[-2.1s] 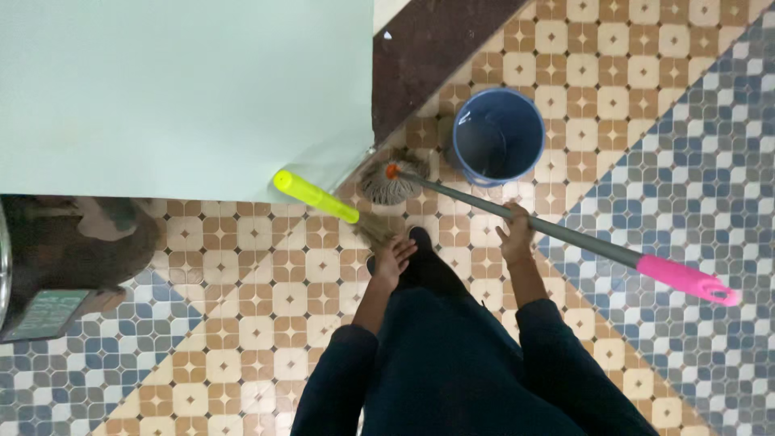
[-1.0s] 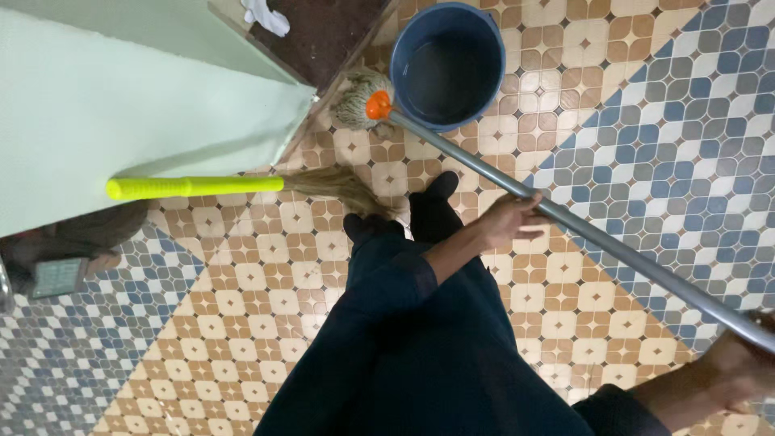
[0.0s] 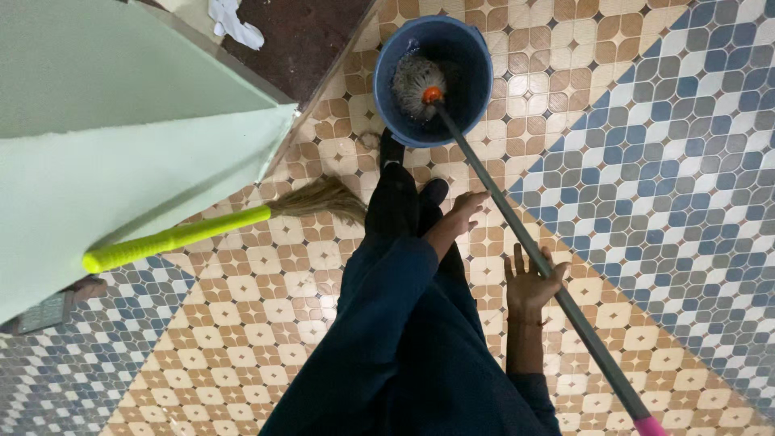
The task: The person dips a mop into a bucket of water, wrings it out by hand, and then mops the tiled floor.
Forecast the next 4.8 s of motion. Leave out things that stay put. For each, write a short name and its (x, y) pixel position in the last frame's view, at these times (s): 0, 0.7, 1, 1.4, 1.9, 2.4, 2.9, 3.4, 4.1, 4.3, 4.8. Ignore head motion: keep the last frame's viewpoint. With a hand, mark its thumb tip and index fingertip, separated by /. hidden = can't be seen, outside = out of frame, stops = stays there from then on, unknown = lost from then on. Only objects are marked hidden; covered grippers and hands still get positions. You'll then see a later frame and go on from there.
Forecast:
string mop with grey handle and pink grip: (503, 206) (486, 175) (460, 190) (452, 193) (457, 178) (451, 186) (445, 203) (432, 221) (450, 227) (451, 223) (472, 166)
left hand: (493, 189)/(483, 191) (494, 182)/(502, 189) (483, 212)/(478, 229) (463, 232)/(444, 230) (418, 179)/(408, 177) (406, 158)/(400, 154) (418, 138)/(414, 156) (441, 158)/(433, 167) (462, 195)/(441, 180) (461, 176)/(453, 196) (399, 112)/(441, 122)
right hand: (570, 265)/(542, 252) (516, 180)/(497, 187) (446, 175)/(469, 169) (441, 187)/(446, 194) (453, 185)/(451, 184) (437, 159)/(441, 164) (435, 210)/(437, 214) (456, 208)/(426, 223) (442, 158)/(439, 163) (446, 149)/(439, 153) (475, 147)/(462, 143)

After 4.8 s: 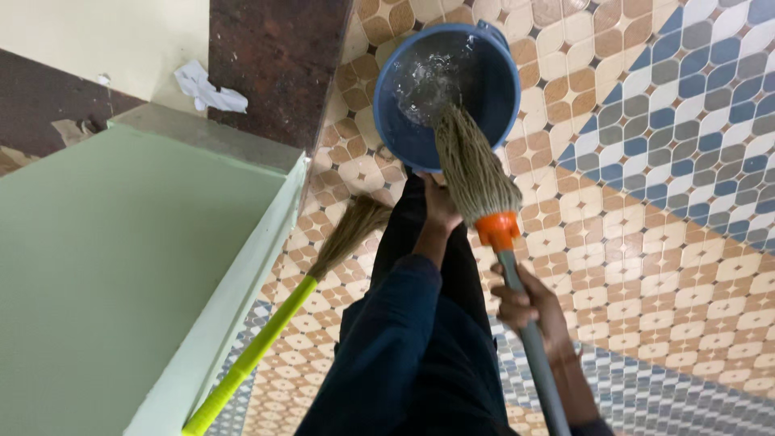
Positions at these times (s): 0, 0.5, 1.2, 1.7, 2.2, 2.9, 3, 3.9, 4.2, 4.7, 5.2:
string mop with grey handle and pink grip: (521, 303) (520, 304) (488, 262) (491, 274) (492, 286) (499, 269) (495, 259) (505, 247) (520, 252) (511, 265) (524, 258)
left hand: (416, 172)/(468, 163) (411, 108)/(445, 109) (445, 99)/(436, 103) (414, 94)/(432, 101) (437, 143)/(481, 128) (454, 120)/(449, 97) (459, 124)/(445, 101) (465, 112)/(443, 117) (464, 122)/(456, 87) (487, 162)/(490, 113) (487, 117)/(452, 122)
right hand: (520, 266)/(504, 274) (533, 305)/(509, 309) (482, 231)/(485, 240) (492, 252)/(476, 261) (499, 288)/(479, 297) (497, 262)/(483, 271) (489, 245)/(481, 252) (492, 233)/(501, 238) (514, 245)/(505, 256) (505, 255)/(494, 269) (512, 249)/(512, 261)

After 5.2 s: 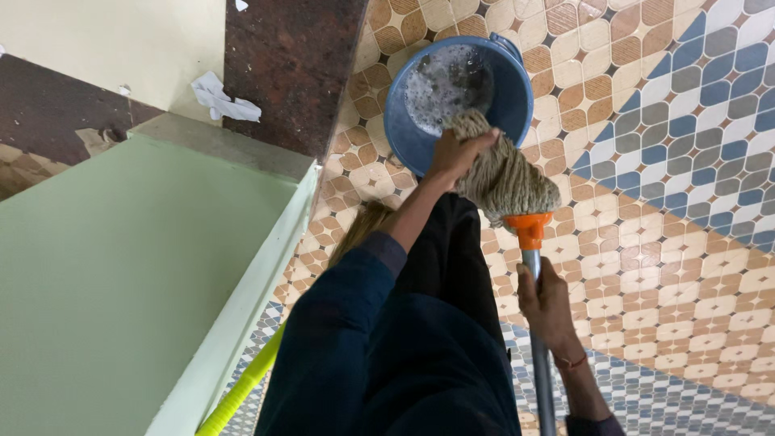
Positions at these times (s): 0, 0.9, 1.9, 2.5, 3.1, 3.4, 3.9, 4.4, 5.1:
string mop with grey handle and pink grip: (533, 276) (528, 267) (530, 293) (569, 362) (592, 344) (573, 358) (612, 409) (606, 374) (689, 259)
left hand: (496, 131)/(460, 134) (489, 130)/(473, 147) (444, 127)/(442, 127) (470, 148)/(494, 152) (618, 297)/(602, 299) (578, 315)/(570, 306) (589, 347)/(574, 336) (603, 324)/(573, 296) (663, 201)/(631, 163)
right hand: (520, 267)/(520, 279) (514, 262)/(520, 265) (514, 250)/(512, 263) (564, 326)/(554, 310) (600, 356)/(585, 338) (596, 421)/(589, 388) outside outside outside/(744, 370)

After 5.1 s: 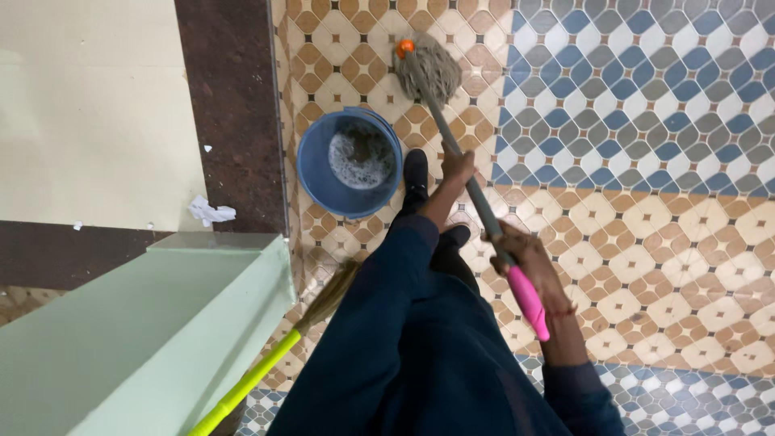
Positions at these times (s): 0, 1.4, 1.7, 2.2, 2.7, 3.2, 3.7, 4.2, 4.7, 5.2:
string mop with grey handle and pink grip: (466, 177) (538, 272) (565, 269) (539, 219) (400, 119) (427, 121) (601, 174) (669, 276) (649, 301) (603, 179)
left hand: (469, 155)/(444, 141) (547, 311)/(526, 268) (557, 293)/(544, 261) (541, 237)/(531, 242) (426, 137)/(427, 144) (455, 147)/(423, 139) (590, 212)/(565, 183) (617, 297)/(631, 263) (605, 302)/(599, 287) (567, 207)/(558, 209)
right hand: (497, 239)/(488, 224) (537, 389)/(544, 366) (535, 368)/(537, 344) (505, 326)/(529, 286) (438, 224)/(440, 180) (493, 214)/(489, 179) (616, 304)/(618, 270) (605, 339)/(599, 336) (595, 302)/(594, 305) (534, 246)/(537, 244)

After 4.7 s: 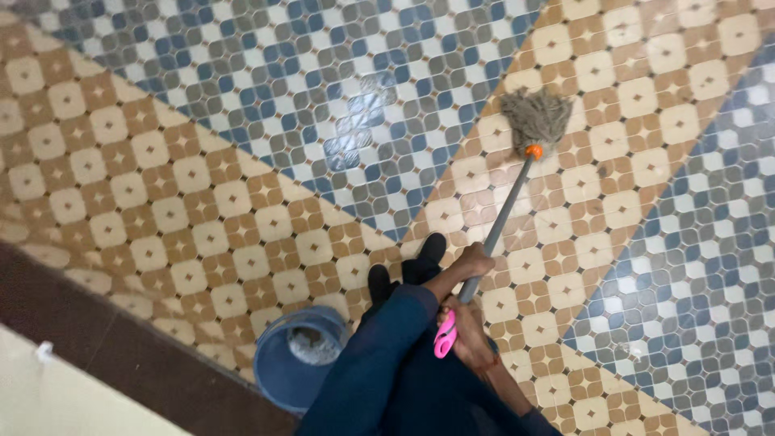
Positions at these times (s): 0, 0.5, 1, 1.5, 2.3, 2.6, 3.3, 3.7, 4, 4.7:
string mop with grey handle and pink grip: (494, 236) (361, 233) (276, 295) (354, 293) (575, 429) (565, 421) (409, 357) (404, 379) (460, 402) outside
left hand: (490, 261)/(481, 253) (385, 254)/(386, 259) (316, 291)/(317, 294) (400, 307)/(388, 310) outside/(546, 431) outside/(530, 430) (422, 374)/(421, 380) (429, 388)/(426, 391) outside/(456, 425) outside
right hand: (447, 300)/(450, 303) (362, 331)/(368, 323) (329, 365)/(331, 350) (419, 397)/(414, 377) outside outside outside outside outside outside

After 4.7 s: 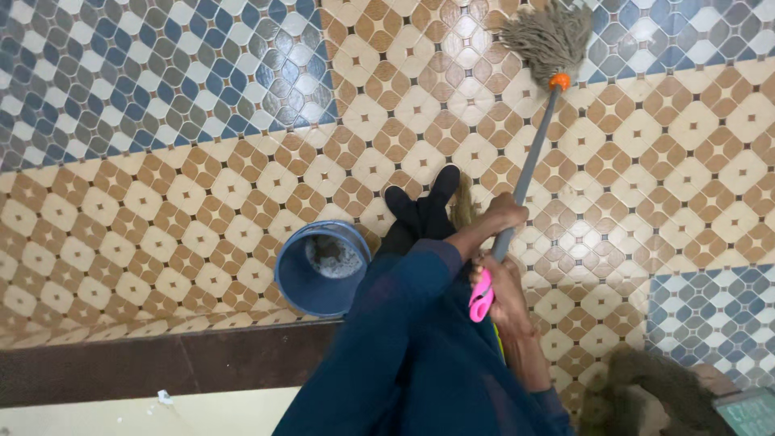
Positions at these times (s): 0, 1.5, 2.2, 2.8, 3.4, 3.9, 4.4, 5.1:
string mop with grey handle and pink grip: (523, 184) (335, 165) outside outside outside outside outside outside
left hand: (522, 212)/(513, 213) (377, 158)/(375, 164) (598, 52)/(546, 61) (634, 51)/(602, 52) outside outside outside/(341, 4) outside
right hand: (482, 258)/(484, 257) (414, 209)/(411, 203) (657, 85)/(643, 85) (611, 66)/(613, 63) outside outside outside outside

